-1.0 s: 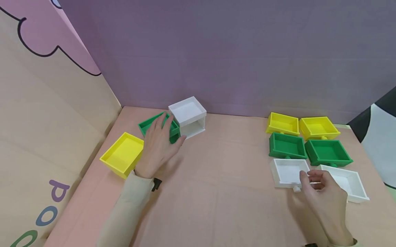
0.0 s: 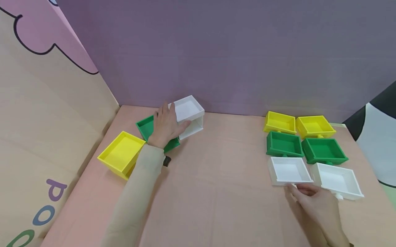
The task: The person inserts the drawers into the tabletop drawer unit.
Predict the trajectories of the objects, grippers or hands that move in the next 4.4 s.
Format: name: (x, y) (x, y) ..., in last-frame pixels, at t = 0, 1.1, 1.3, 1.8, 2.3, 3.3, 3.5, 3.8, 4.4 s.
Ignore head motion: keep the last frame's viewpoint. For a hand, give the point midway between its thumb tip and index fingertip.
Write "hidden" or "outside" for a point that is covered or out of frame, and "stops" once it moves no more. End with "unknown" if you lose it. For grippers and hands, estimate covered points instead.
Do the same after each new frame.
white plastic drawer with knob: (290, 171) (284, 172) (279, 172) (261, 165) (238, 157) (223, 149) (219, 147) (215, 145) (206, 139)
right hand: (297, 183) (293, 183) (289, 183) (272, 175) (251, 166) (236, 157) (232, 154) (227, 152) (218, 147)

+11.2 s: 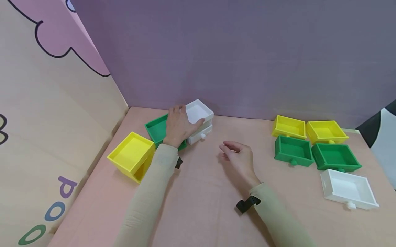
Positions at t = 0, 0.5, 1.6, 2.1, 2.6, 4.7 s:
right hand: (228, 143) (235, 147) (264, 156) (274, 160) (288, 166) (349, 204)

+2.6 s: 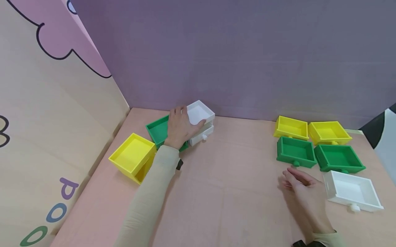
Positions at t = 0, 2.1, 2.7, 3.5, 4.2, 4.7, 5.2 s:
white plastic drawer with knob: (353, 191) (352, 189) (356, 190) (356, 183) (338, 177) (320, 170) (311, 169)
right hand: (290, 167) (352, 206) (357, 199) (358, 192) (341, 185) (326, 180) (318, 179)

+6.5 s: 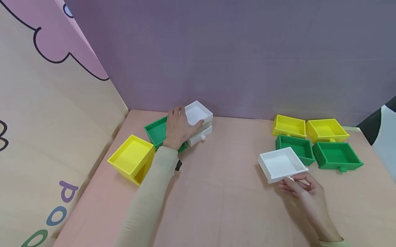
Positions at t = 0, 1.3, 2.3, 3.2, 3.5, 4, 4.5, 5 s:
white plastic drawer with knob: (282, 165) (257, 165) (246, 163) (236, 159) (235, 158) (231, 155) (228, 152) (225, 150)
right hand: (292, 176) (268, 174) (258, 172) (249, 169) (248, 168) (245, 164) (242, 162) (238, 159)

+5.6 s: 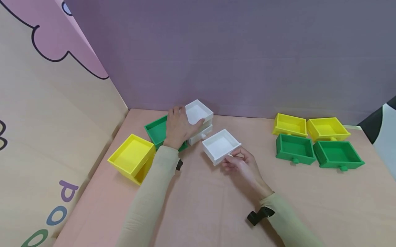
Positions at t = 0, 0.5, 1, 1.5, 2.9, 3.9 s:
white plastic drawer with knob: (221, 146) (217, 142) (212, 137) (210, 135) (207, 133) hidden
right hand: (234, 156) (230, 151) (226, 146) (223, 144) (220, 142) unknown

